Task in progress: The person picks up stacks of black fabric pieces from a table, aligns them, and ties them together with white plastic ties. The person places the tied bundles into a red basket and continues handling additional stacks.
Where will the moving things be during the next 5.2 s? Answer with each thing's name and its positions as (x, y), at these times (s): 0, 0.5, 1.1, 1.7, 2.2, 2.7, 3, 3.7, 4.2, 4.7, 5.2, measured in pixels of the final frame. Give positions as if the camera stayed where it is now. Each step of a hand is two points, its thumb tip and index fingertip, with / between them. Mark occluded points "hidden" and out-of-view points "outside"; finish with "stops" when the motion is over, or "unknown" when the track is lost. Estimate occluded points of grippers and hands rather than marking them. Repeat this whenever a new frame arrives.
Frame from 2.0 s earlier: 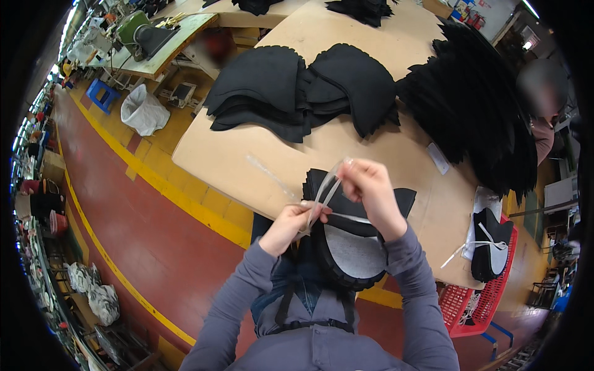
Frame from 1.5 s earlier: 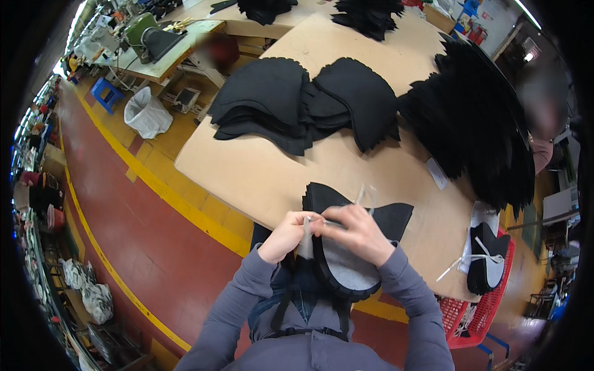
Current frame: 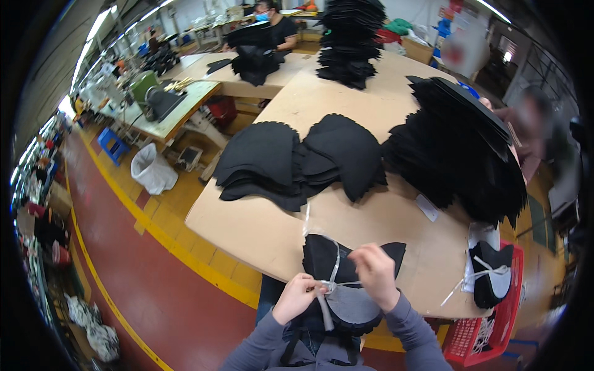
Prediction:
black fabric stack with grey patch: (353, 283) (353, 283) (353, 283) (351, 278) (473, 267) (500, 263) (495, 262) stops
white tie strip: (329, 286) (313, 275) (319, 282) (319, 277) (462, 204) (481, 245) (488, 268) stops
stack of black fabric pieces: (260, 153) (260, 153) (260, 153) (260, 153) (260, 153) (260, 153) (260, 153) (268, 159) (262, 171) (306, 265) (302, 258)
left hand: (322, 291)/(323, 288) (308, 277)/(307, 273) (299, 268)/(297, 270) (298, 273)/(289, 261) (371, 269)/(374, 219) (260, 249)/(268, 247) (273, 249)/(280, 248) (241, 145)/(237, 158) (231, 205)/(214, 204) (282, 275)/(283, 255) (308, 269)/(289, 243)
right hand: (358, 258)/(355, 257) (323, 284)/(324, 278) (334, 295)/(335, 297) (380, 276)/(384, 274) (490, 296)/(488, 281) (502, 255)/(499, 257) (476, 239)/(476, 232) (293, 150)/(299, 157) (283, 182)/(283, 164) (364, 247)/(377, 215) (384, 233)/(360, 224)

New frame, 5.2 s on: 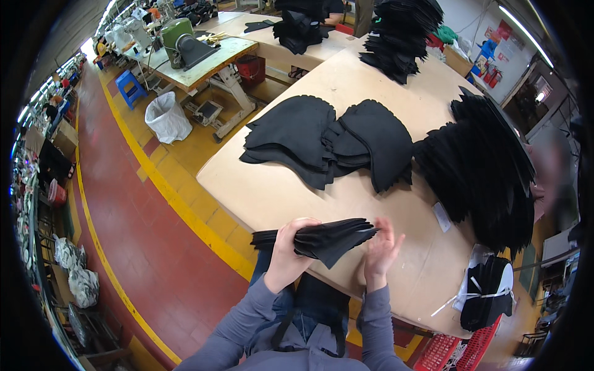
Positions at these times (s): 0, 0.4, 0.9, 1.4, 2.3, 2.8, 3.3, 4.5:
stack of black fabric pieces: (320, 239) (305, 234) (336, 222) (356, 234) (349, 261) (352, 269) (345, 242) (340, 248)
left hand: (324, 252)/(312, 221) (294, 240)/(274, 223) (278, 240)/(295, 217) (331, 255)/(323, 206) (332, 268)/(328, 239) (325, 260)/(323, 240) (311, 185)/(312, 168) (289, 138)/(305, 129)
right hand: (403, 233)/(380, 217) (387, 219)/(374, 197) (363, 243)/(376, 214) (363, 272)/(395, 231) (352, 275)/(384, 262) (374, 271)/(387, 264) (368, 257)/(367, 252) (364, 261)/(367, 255)

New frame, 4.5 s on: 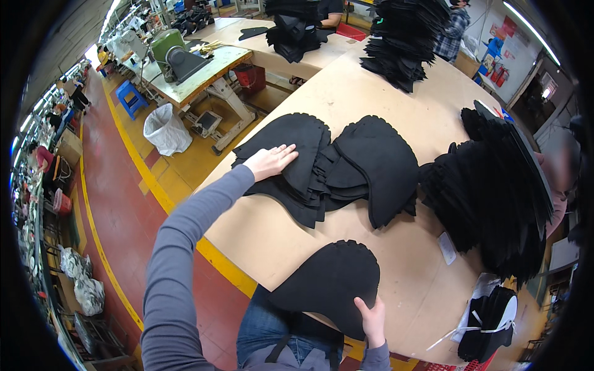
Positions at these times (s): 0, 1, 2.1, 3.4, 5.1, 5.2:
stack of black fabric pieces: (332, 283) (333, 294) (349, 301) (330, 286) (309, 288) (309, 285)
thin stack of black fabric pieces: (288, 148) (338, 282) hidden hidden hidden hidden
left hand: (280, 163)/(296, 152) (310, 287)/(302, 258) (289, 302)/(271, 279) (315, 333)/(317, 322) (301, 309)/(280, 261) (302, 309)/(280, 260)
right hand: (357, 298)/(362, 289) (362, 293)/(385, 278) (372, 313)/(403, 297) (362, 293)/(388, 278) (382, 282)/(368, 251) (384, 281)/(369, 249)

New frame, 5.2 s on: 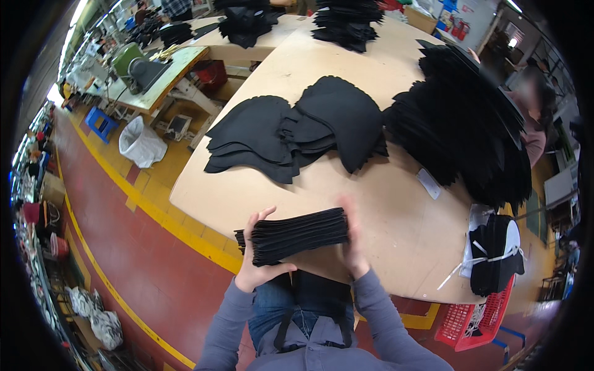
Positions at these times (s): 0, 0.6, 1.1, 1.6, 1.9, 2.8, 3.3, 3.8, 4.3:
stack of black fabric pieces: (297, 236) (287, 232) (320, 219) (325, 218) (322, 218) (320, 219) (321, 220) (325, 222) (328, 222)
left hand: (297, 262)/(262, 214) (264, 252)/(263, 234) (321, 249)/(301, 222) (320, 247)/(305, 219) (317, 244)/(305, 221) (318, 248)/(302, 218) (319, 249)/(305, 220) stops
right hand: (369, 216)/(348, 192) (319, 239)/(326, 200) (325, 247)/(332, 226) (333, 240)/(337, 218) (334, 239)/(343, 220) (330, 242)/(336, 241) (334, 240)/(336, 239) (328, 244)/(337, 235) (338, 240)/(341, 232)

